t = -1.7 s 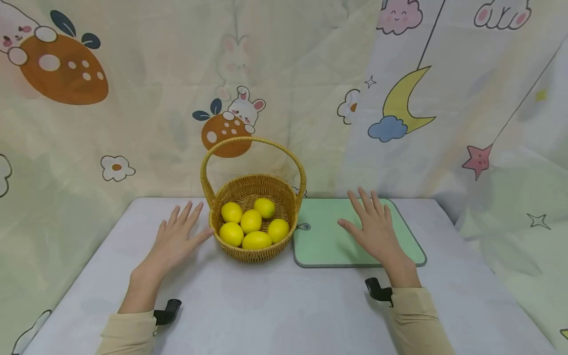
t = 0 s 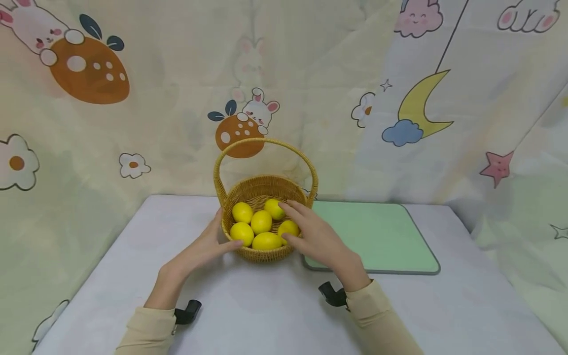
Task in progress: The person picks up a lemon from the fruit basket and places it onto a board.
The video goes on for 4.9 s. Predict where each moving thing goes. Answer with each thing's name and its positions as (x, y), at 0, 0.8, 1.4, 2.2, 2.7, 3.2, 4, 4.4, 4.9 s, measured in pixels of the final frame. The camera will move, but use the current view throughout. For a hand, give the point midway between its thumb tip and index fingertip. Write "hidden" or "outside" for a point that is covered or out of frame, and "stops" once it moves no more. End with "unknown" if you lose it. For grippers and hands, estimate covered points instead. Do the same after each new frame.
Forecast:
yellow lemon: (288, 231) (283, 231) (278, 229) (278, 217) (303, 203) (336, 197) (320, 206) (320, 209) (320, 211)
right hand: (281, 221) (282, 227) (278, 230) (279, 218) (302, 206) (336, 199) (321, 207) (322, 210) (321, 204)

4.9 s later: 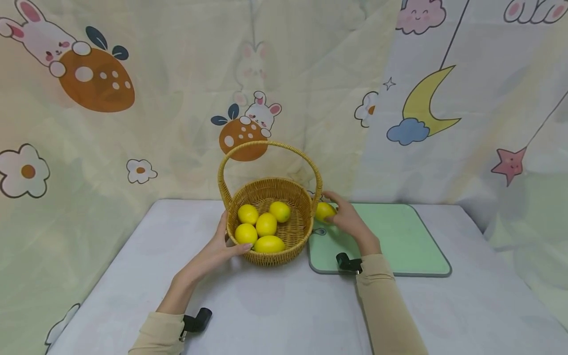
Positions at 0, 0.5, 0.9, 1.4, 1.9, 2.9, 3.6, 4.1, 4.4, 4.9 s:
yellow lemon: (269, 245) (269, 245) (269, 245) (269, 245) (269, 245) (266, 244) (268, 242) (272, 236) (279, 228) (295, 210)
right hand: (326, 206) (337, 189) (339, 181) (311, 194) (285, 222) (266, 244) (271, 244) (274, 238) (281, 231) (298, 212)

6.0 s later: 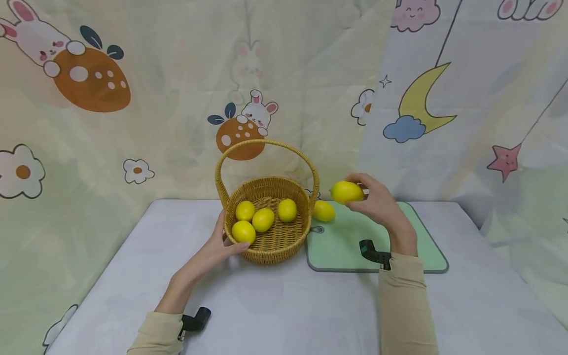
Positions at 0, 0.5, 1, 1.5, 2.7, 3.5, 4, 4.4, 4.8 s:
yellow lemon: (347, 192) (347, 203) (345, 209) stops
right hand: (348, 193) (349, 203) (348, 208) (347, 206) (348, 180) (289, 195) (277, 209) (276, 214) (277, 215)

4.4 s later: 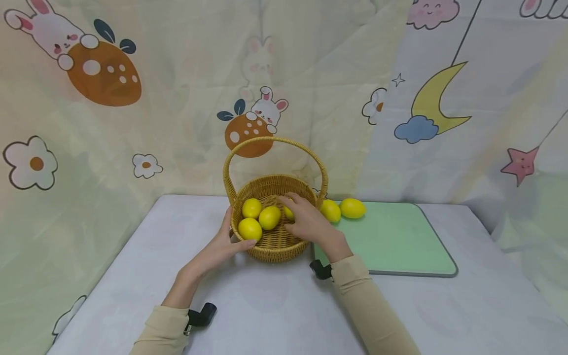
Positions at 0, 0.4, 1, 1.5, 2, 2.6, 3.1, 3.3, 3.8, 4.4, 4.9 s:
yellow lemon: (289, 211) (288, 212) (288, 218) (286, 219) (285, 220) (296, 206) (324, 192) (335, 194) (339, 213) (331, 236) (329, 234)
right hand: (283, 213) (285, 213) (288, 216) (286, 220) (284, 224) (296, 210) (322, 195) (331, 197) (338, 218) (335, 238) (336, 232)

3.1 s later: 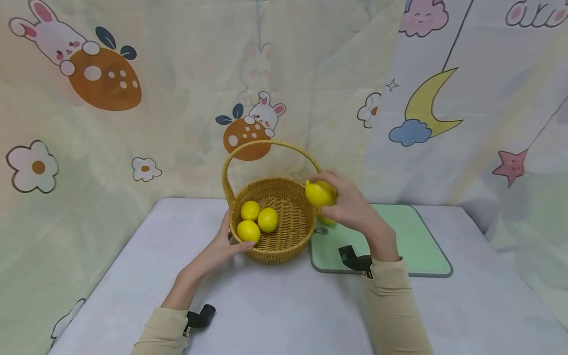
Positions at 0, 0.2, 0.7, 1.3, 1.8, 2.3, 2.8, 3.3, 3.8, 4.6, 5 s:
yellow lemon: (320, 193) (331, 195) (335, 214) (327, 236) (326, 234) (325, 229) (326, 228) stops
right hand: (318, 197) (328, 199) (335, 219) (332, 239) (333, 233) (331, 224) (331, 222) (333, 223) (333, 224) (313, 215) (285, 219)

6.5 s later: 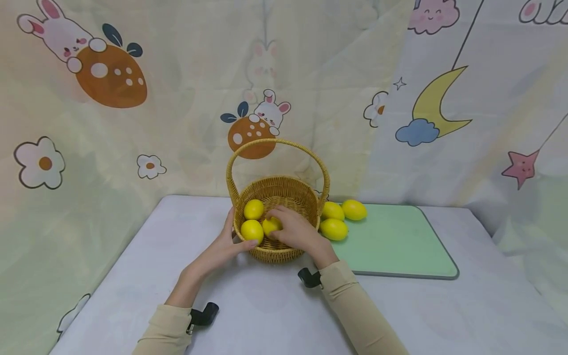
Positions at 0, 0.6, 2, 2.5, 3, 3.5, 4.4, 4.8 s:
yellow lemon: (271, 226) (276, 229) (337, 215) (349, 219) (355, 224) (357, 229) stops
right hand: (269, 228) (276, 232) (337, 218) (351, 221) (358, 223) (356, 221) (335, 211) (313, 217)

